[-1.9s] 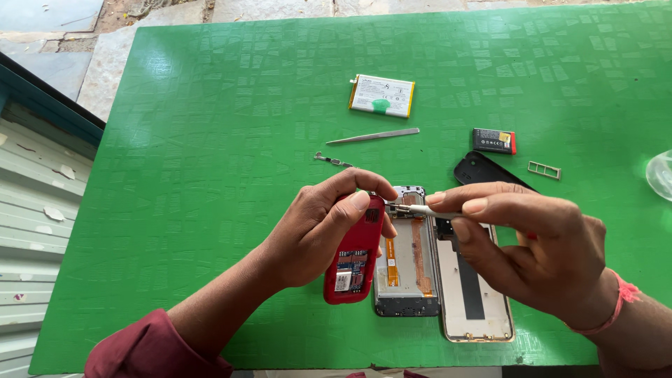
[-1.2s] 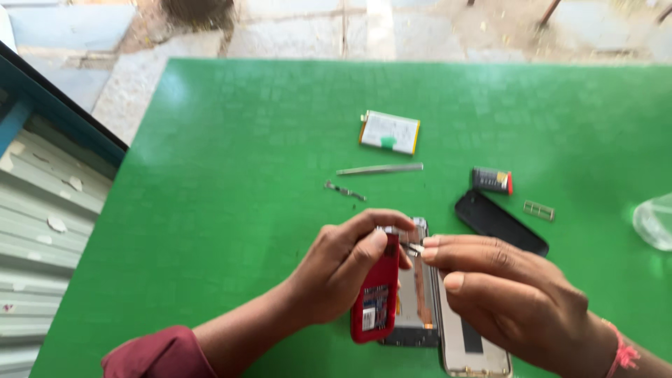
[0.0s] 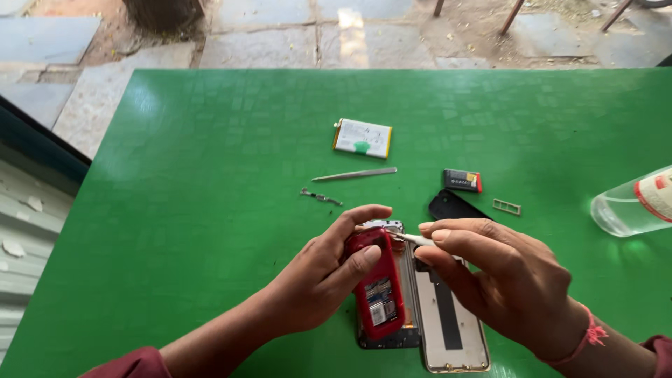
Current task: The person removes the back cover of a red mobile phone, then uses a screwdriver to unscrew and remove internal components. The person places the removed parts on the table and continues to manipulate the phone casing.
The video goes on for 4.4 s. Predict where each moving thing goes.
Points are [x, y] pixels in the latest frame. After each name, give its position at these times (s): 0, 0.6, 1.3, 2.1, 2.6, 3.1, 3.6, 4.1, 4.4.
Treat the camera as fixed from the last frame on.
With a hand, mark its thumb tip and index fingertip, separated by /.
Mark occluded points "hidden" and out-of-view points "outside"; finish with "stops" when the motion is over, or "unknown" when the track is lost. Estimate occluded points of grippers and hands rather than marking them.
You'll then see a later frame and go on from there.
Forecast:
red mobile phone: [376, 283] [368, 278] [363, 278] [359, 281] [356, 281] [354, 278] [354, 277] [350, 271] [318, 267]
silver screwdriver: [425, 242] [422, 242] [427, 238] [410, 242] [425, 239] [406, 236] [425, 240] [433, 234] [440, 233]
left hand: [373, 249]/[384, 215] [372, 243]/[381, 224] [369, 237]/[380, 222] [363, 239]/[378, 214] [364, 241]/[380, 212] [362, 240]/[377, 210] [363, 239]/[378, 210] [354, 234]/[372, 204] [337, 223]/[355, 208]
right hand: [420, 259]/[444, 230] [420, 252]/[441, 232] [427, 250]/[455, 231] [416, 281]/[439, 247] [423, 252]/[446, 228] [427, 264]/[441, 243] [426, 251]/[447, 226] [442, 243]/[449, 233] [458, 245]/[476, 218]

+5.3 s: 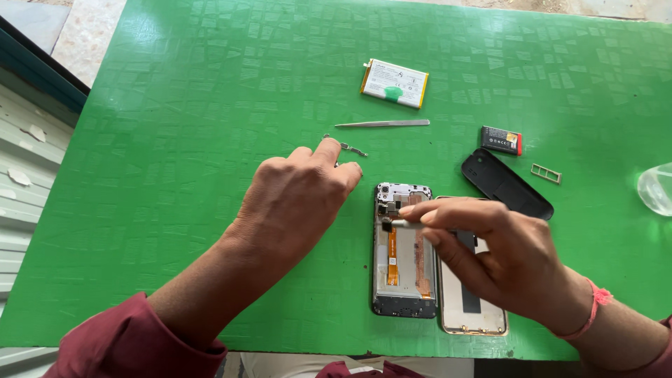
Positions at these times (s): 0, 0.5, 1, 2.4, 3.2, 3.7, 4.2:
red mobile phone: [337, 172] [337, 142] [362, 188] [363, 203] [369, 190] [377, 173] [379, 176]
silver screwdriver: [413, 224] [420, 224] [467, 210] [446, 224] [418, 200] [435, 198] [460, 203]
opened smartphone body: [404, 250] [432, 248] [443, 249] stops
gold smartphone back casing: [470, 268] [498, 275] [507, 288] stops
left hand: [325, 184]/[332, 180] [353, 146]/[365, 113] [366, 158]/[383, 126] [342, 152]/[384, 130] [359, 157]/[387, 118] [350, 144]/[396, 112] [349, 141]/[399, 106]
right hand: [426, 234]/[437, 211] [437, 236]/[438, 212] [485, 210]/[499, 188] [466, 240]/[479, 215] [441, 231]/[452, 220] [453, 236]/[465, 225] [460, 229]/[496, 209]

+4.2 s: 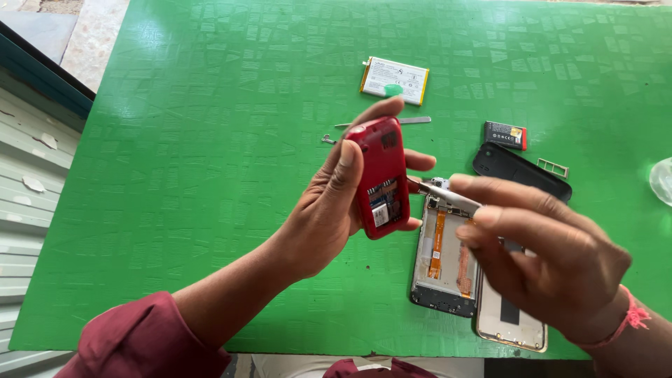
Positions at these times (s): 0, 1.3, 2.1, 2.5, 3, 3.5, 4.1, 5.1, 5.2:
red mobile phone: [379, 177] [379, 180] [365, 180] [367, 183] [374, 184] [383, 185] [380, 186] [368, 189] [369, 190]
silver screwdriver: [462, 203] [452, 202] [470, 206] [454, 210] [444, 206] [460, 204] [464, 204] [451, 217] [451, 217]
left hand: [347, 144]/[398, 106] [350, 150]/[393, 112] [334, 138]/[386, 112] [332, 138]/[389, 116] [344, 148]/[394, 120] [360, 166]/[392, 119] [351, 161]/[390, 117] [335, 149]/[390, 121] [337, 149]/[391, 121]
right hand: [463, 230]/[498, 208] [459, 222]/[483, 203] [491, 228]/[501, 209] [475, 233]/[492, 211] [457, 231]/[469, 218] [457, 220]/[492, 191] [467, 222]/[493, 202] [470, 253]/[488, 238] [471, 254]/[489, 236]

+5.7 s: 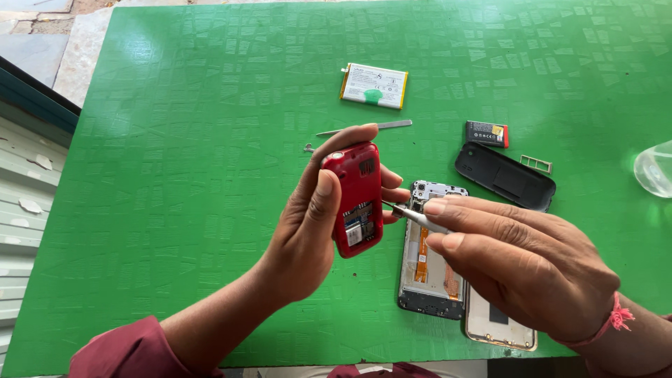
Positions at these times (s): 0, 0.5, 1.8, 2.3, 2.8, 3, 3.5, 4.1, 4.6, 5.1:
red mobile phone: [356, 200] [360, 198] [351, 190] [352, 191] [351, 192] [352, 191] [328, 193] [335, 200] [344, 196] [349, 198]
silver screwdriver: [430, 224] [428, 210] [432, 206] [422, 205] [429, 200] [437, 197] [448, 205] [426, 221] [419, 217] [422, 212]
left hand: [326, 175]/[369, 133] [334, 180]/[362, 131] [323, 164]/[361, 133] [323, 164]/[356, 122] [326, 166]/[348, 116] [326, 164]/[348, 113] [297, 139]/[340, 125] [306, 149]/[348, 134] [318, 160]/[354, 134] [323, 169]/[354, 133]
right hand: [437, 250]/[455, 234] [424, 236]/[439, 227] [432, 227]/[463, 196] [427, 238]/[451, 205] [442, 217]/[468, 190] [458, 208]/[467, 182] [468, 217]/[477, 193] [447, 241]/[457, 224] [430, 236]/[447, 219] [430, 228]/[448, 213]

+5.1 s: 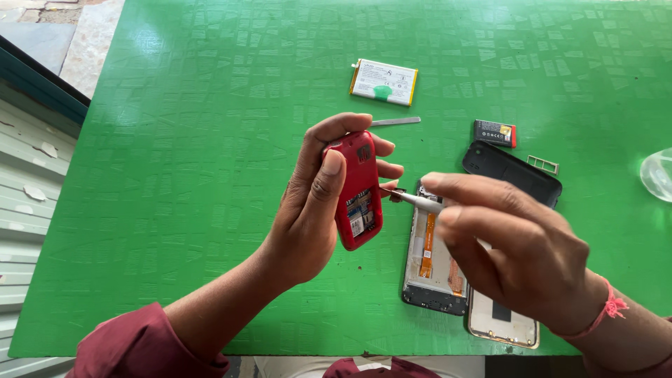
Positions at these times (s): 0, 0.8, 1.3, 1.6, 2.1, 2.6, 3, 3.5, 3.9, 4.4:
red mobile phone: [357, 189] [360, 191] [362, 194] [363, 194] [354, 187] [343, 192] [344, 186] [348, 187] [352, 189] [354, 188]
silver screwdriver: [430, 206] [436, 201] [438, 201] [436, 201] [451, 197] [446, 208] [443, 214] [433, 210] [429, 213] [405, 205]
left hand: [333, 159]/[365, 124] [337, 160]/[368, 121] [339, 161]/[371, 125] [339, 160]/[371, 124] [327, 149]/[361, 114] [316, 143]/[361, 124] [314, 140]/[359, 110] [317, 144]/[366, 113] [322, 150]/[370, 118] [324, 150]/[369, 119]
right hand: [438, 222]/[457, 207] [447, 216]/[466, 194] [445, 213]/[474, 184] [451, 214]/[473, 190] [474, 212]/[482, 199] [471, 223]/[482, 204] [468, 229]/[487, 206] [454, 237]/[476, 217] [438, 236]/[464, 218] [433, 255]/[433, 241]

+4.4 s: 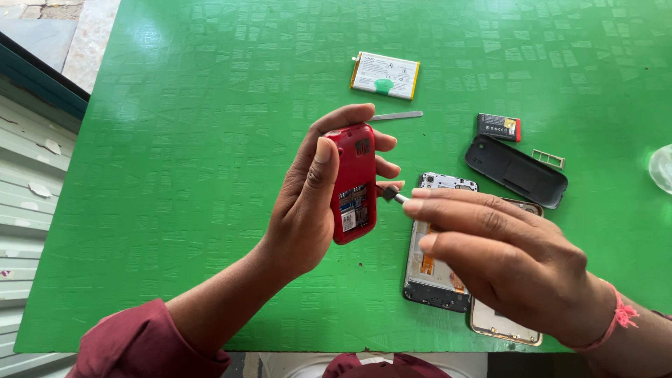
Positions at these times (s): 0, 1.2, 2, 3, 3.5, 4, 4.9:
red mobile phone: [353, 184] [355, 186] [350, 178] [331, 163] [228, 190] [319, 165] [296, 180]
silver screwdriver: [404, 201] [426, 200] [458, 198] [459, 182] [461, 175] [626, 145] [560, 144]
black phone back cover: [516, 171] [516, 171] [516, 171] [516, 171] [516, 171] [516, 171] [494, 163]
left hand: [322, 145]/[368, 113] [325, 146]/[367, 111] [319, 141]/[358, 105] [357, 183]/[358, 169] [335, 169]/[328, 138] [349, 152]/[341, 147] [305, 112]/[316, 94]
right hand: [433, 251]/[433, 236] [441, 220]/[459, 199] [485, 211]/[494, 190] [470, 189]/[480, 168] [472, 184]/[492, 154] outside/[660, 76] [523, 156]/[532, 149]

